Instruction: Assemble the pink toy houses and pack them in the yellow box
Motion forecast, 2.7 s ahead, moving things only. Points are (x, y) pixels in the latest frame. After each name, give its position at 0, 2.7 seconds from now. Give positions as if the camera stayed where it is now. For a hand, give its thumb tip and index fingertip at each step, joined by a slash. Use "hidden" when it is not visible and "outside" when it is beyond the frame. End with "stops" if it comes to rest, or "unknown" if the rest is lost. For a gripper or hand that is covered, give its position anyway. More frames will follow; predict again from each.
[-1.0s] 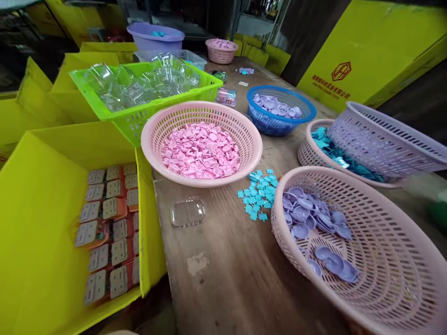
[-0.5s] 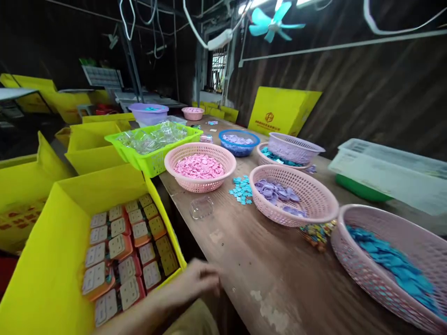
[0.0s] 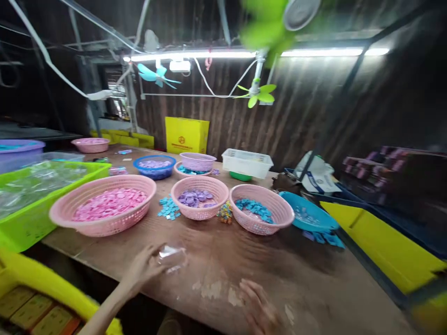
left hand: (162, 267)/(166, 244) outside
right hand: (246, 309)/(239, 285) (33, 316)/(38, 314)

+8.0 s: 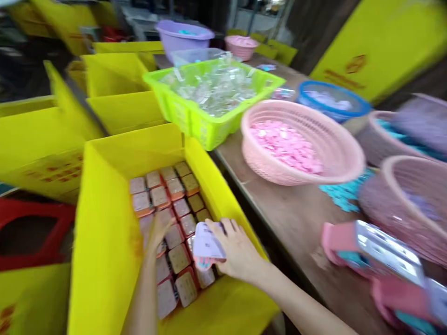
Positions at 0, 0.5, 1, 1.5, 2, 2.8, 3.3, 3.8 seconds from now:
pink toy house with purple base: (360, 249) (360, 249) (360, 249) (360, 249) (360, 249) outside hidden hidden
pink toy house with purple base: (412, 302) (412, 302) (412, 302) outside outside outside stops
pink toy house with purple base: (208, 247) outside hidden hidden hidden hidden hidden hidden
pink toy house with purple base: (154, 233) (223, 277) outside outside hidden hidden hidden hidden
right hand: (217, 263)/(208, 222) outside outside outside outside outside (296, 260)/(294, 235) (198, 191)/(201, 180)

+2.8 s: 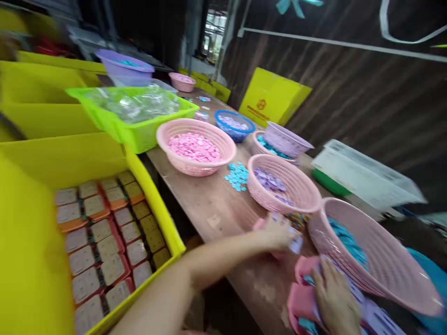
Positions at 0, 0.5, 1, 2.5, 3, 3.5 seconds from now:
pink toy house with purple base: (281, 237) hidden hidden (291, 242) stops
pink toy house with purple base: hidden hidden hidden (230, 240) (276, 262) hidden
left hand: (293, 253)/(297, 236) (174, 184)/(171, 171) (124, 196)/(113, 189) unknown
right hand: (319, 277)/(305, 257) (182, 214)/(181, 197) (136, 192)/(141, 183) (234, 260)/(239, 222) (287, 281)/(285, 246) (125, 222)/(116, 213)

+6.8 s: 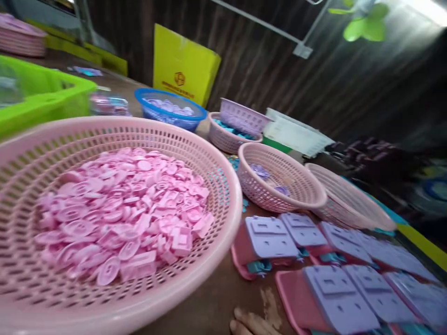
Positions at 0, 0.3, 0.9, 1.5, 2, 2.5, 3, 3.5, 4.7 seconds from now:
pink toy house with purple base: (377, 296) (377, 296) (377, 296) (393, 315) (377, 307) (381, 313) (377, 308) stops
pink toy house with purple base: (264, 245) (264, 245) (264, 245) (264, 245) (264, 245) (284, 233) (293, 242) stops
pink toy house with purple base: hidden hidden hidden (236, 304) (264, 301) (292, 310) (289, 302) stops

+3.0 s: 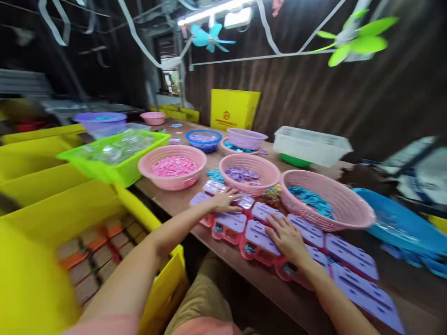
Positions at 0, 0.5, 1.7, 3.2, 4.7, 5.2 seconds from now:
handful of blue plastic pieces: hidden hidden (305, 203) (312, 201) (279, 213) (284, 217)
small blue plastic piece: hidden hidden (321, 211) (363, 250) (367, 252) (367, 252)
small blue plastic piece: hidden hidden hidden hidden (320, 230) (312, 226)
left hand: (240, 212)/(241, 197) (234, 200)/(233, 189) (315, 201)/(325, 200) (329, 199)/(329, 199) (286, 209)/(291, 208) (293, 215)/(298, 214)
right hand: (268, 229)/(265, 218) (266, 229)/(264, 218) (313, 207)/(314, 205) (361, 244)/(359, 252) (321, 223)/(317, 226) (313, 222)/(310, 226)

